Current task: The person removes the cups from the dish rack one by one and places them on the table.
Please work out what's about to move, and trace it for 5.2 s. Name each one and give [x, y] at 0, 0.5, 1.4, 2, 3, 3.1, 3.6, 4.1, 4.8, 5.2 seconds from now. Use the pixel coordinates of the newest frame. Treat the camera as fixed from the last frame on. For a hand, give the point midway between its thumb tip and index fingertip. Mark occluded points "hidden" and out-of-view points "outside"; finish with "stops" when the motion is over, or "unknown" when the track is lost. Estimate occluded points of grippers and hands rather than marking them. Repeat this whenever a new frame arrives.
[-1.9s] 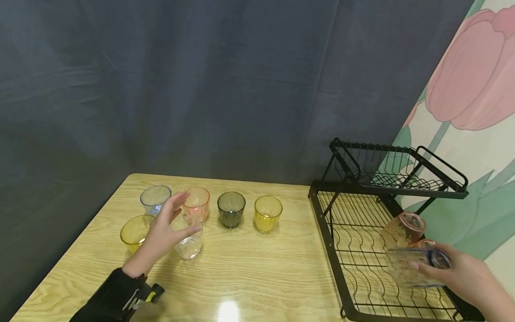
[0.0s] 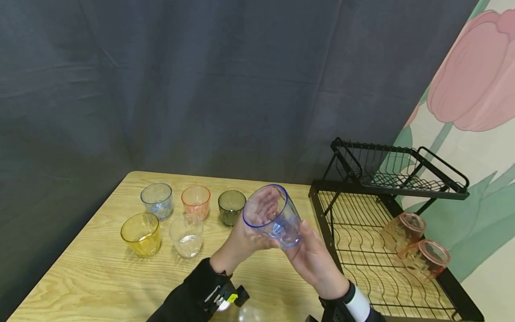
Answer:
tall blue transparent cup: [273, 217] [267, 218] [233, 228] [231, 240] stops
pink transparent cup: [426, 260] [426, 260] [426, 260] [426, 260] [420, 259] [420, 258] [419, 258] [392, 238] [330, 217] [293, 213]
left hand: [279, 214] [277, 217] [243, 227] [239, 238] [237, 241] [234, 239] [233, 228] [238, 210] [260, 201] [276, 209]
right hand: [296, 218] [289, 221] [347, 214] [414, 225] [427, 251] [425, 253] [420, 254] [404, 229] [346, 209] [315, 206]

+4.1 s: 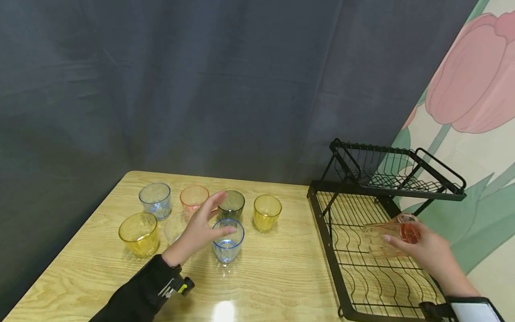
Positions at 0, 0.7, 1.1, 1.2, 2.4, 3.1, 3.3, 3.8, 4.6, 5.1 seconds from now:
pink transparent cup: [389, 239] [326, 216] [292, 215] [285, 215] [270, 219] [278, 237] [278, 239] [275, 244] stops
pink transparent cup: [405, 224] [405, 224] [405, 224] [405, 224] [405, 224] [405, 224] [402, 227] [396, 231] [393, 234] [376, 228]
left hand: [236, 210] [258, 201] [274, 209] [275, 211] [280, 213] [288, 229] [288, 231] [286, 234] [283, 238] [281, 232]
right hand: [401, 230] [344, 210] [313, 207] [309, 209] [308, 214] [378, 210] [396, 208] [411, 223] [407, 224] [396, 219]

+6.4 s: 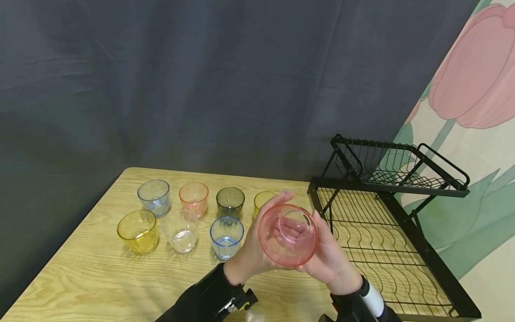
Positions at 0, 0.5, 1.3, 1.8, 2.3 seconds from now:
pink transparent cup: [289, 234] [273, 227] [190, 254] [152, 267] [135, 269]
left hand: [298, 231] [286, 233] [200, 258] [161, 268] [143, 267]
right hand: [305, 215] [292, 215] [322, 212] [321, 206] [302, 192]

